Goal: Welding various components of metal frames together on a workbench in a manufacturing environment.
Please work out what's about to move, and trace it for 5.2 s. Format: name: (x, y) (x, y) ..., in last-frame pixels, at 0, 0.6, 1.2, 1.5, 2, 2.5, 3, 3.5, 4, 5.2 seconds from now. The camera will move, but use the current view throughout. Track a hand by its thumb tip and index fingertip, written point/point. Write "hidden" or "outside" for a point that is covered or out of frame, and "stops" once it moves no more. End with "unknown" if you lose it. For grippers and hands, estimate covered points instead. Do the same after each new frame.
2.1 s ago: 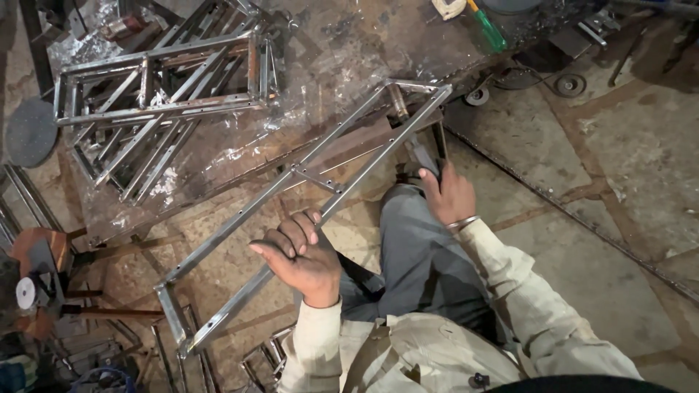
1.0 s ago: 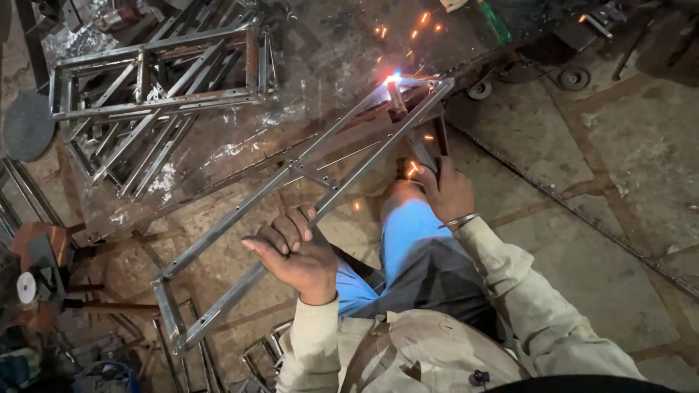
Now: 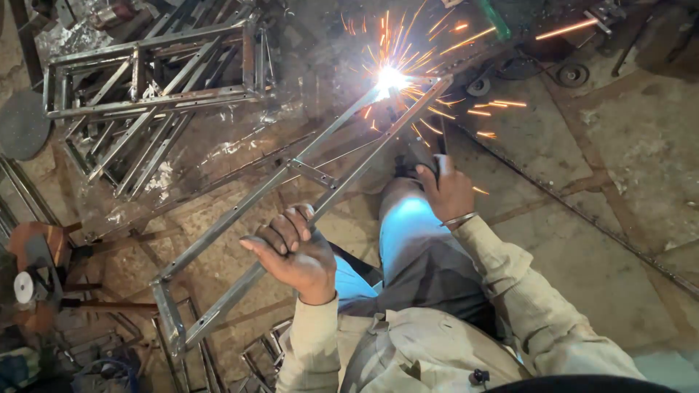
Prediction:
welding torch: (418, 148) (421, 191) (428, 183) (426, 172) (414, 154) (413, 144) (412, 142) (411, 143) (411, 143) (412, 151)
rectangular steel frame with crossbar: (311, 174) (216, 83) (256, 28) (231, 99) (306, 174) (312, 181) (311, 181) (312, 180) (313, 179) (293, 180)
left hand: (238, 246)/(279, 249) (174, 61)/(207, 98) (91, 33)/(138, 43) (128, 118)/(167, 118) (189, 217)/(226, 226) (195, 224)/(233, 231) (192, 225)/(232, 231) (193, 225)/(230, 231) (192, 224)/(230, 230) (194, 215)/(225, 222)
right hand: (420, 167)/(436, 158) (433, 208)/(434, 196) (444, 205)/(442, 196) (438, 193)/(447, 208) (417, 177)/(438, 178) (415, 162)/(437, 166) (414, 158)/(427, 155) (412, 160)/(426, 154) (412, 161)/(428, 154) (417, 170)/(429, 158)

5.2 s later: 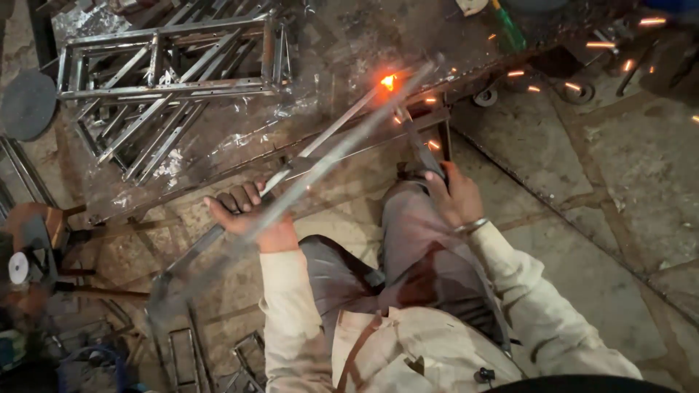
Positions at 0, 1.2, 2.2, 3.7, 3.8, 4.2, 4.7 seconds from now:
welding torch: (425, 155) (448, 151) (457, 158) (436, 162) (436, 164) (443, 167) hidden
rectangular steel frame with crossbar: (306, 175) (310, 106) (261, 27) hidden hidden (479, 127) (467, 124)
left hand: (205, 201)/(235, 211) (365, 115)/(344, 112) (139, 23)/(178, 31) unknown
right hand: (429, 174)/(441, 163) (455, 176)/(457, 183) (465, 185)/(462, 181) (442, 185)/(455, 199) (443, 186)/(450, 186) (462, 184)/(460, 173) (445, 197)/(449, 170)

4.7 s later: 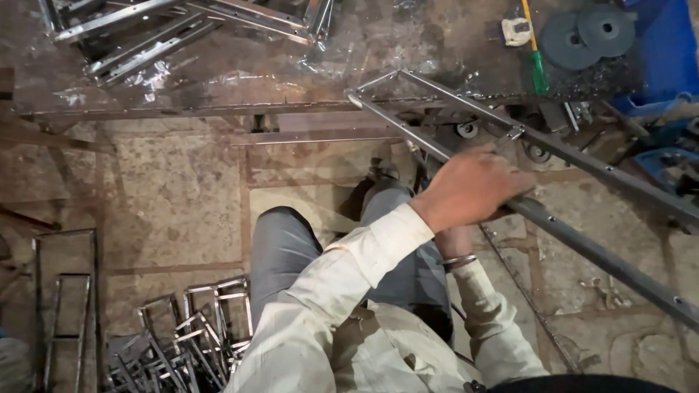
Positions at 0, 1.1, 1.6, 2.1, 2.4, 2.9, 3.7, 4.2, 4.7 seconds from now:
welding torch: hidden (433, 169) (429, 167) (434, 168) (437, 169) (439, 173) hidden hidden (473, 181)
rectangular steel frame with crossbar: (502, 147) hidden (452, 76) (471, 49) (470, 46) (450, 38) (67, 226) hidden hidden
right hand: (429, 207)/(442, 182) (437, 199)/(440, 213) (436, 188)/(437, 199) (440, 190)/(439, 194) (443, 192)/(442, 194) (445, 198)/(445, 205) (451, 190)/(453, 197) (447, 205)/(447, 219) (480, 183)/(471, 198)

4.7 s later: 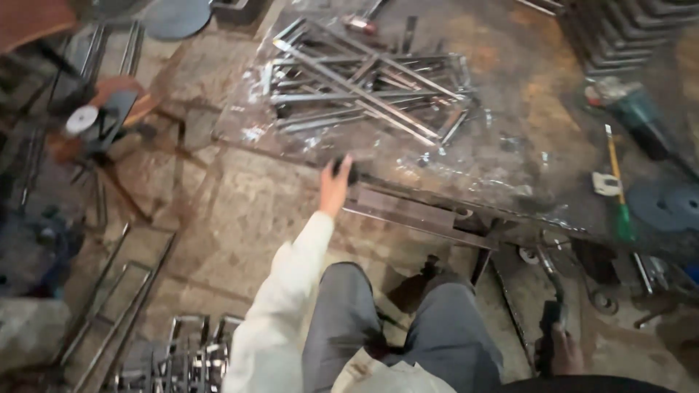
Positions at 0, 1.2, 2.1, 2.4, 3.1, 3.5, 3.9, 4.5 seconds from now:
welding torch: (549, 319) (529, 301) (548, 306) (550, 305) (566, 289) (575, 325) (565, 317) (561, 306)
rectangular steel frame with crossbar: (366, 76) (356, 149) (435, 141) (432, 131) (441, 159) (472, 172) (469, 176) (469, 170)
left hand: (347, 160)/(343, 158) (315, 175)/(308, 190) (398, 132)/(378, 119) (405, 118)/(386, 100) (448, 146)/(431, 127) (479, 160)/(459, 142) (476, 162)/(459, 142) (476, 160)/(459, 136)
right hand: (558, 323)/(544, 336) (534, 320)/(522, 330) (546, 325)/(535, 333) (549, 324)/(536, 334) (566, 311)/(555, 324) (574, 345)/(557, 352) (563, 337)/(549, 339) (560, 326)/(549, 327)

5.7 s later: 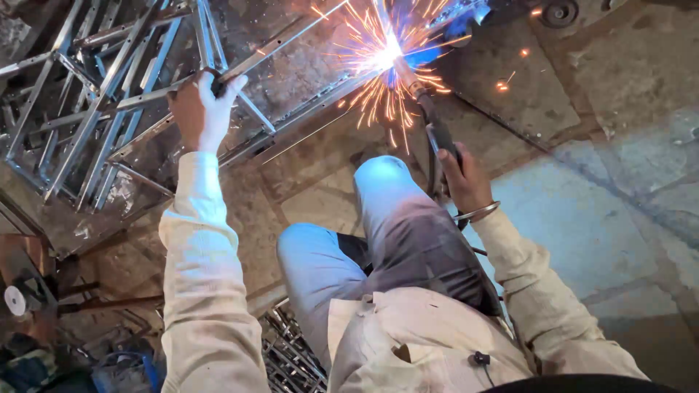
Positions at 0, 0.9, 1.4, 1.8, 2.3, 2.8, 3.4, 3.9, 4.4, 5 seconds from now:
welding torch: (437, 129) (438, 131) (439, 128) (440, 128) (442, 126) (431, 87) (414, 75) stops
left hand: (244, 80)/(223, 82) (244, 82)/(215, 76) (244, 80)/(219, 86) (244, 80)/(221, 90) (241, 80)/(213, 75) (246, 89)/(216, 80) (244, 88)/(220, 95) (245, 88)/(221, 97) (245, 88)/(221, 92) (244, 88)/(215, 84)
right hand: (441, 151)/(442, 159) (442, 151)/(443, 154) (442, 151)/(443, 157) (441, 151)/(441, 160) (446, 147)/(444, 154) (438, 115)/(440, 111) (419, 102)/(419, 112) (420, 104)/(421, 116) (420, 105)/(421, 116) (423, 106)/(426, 111)

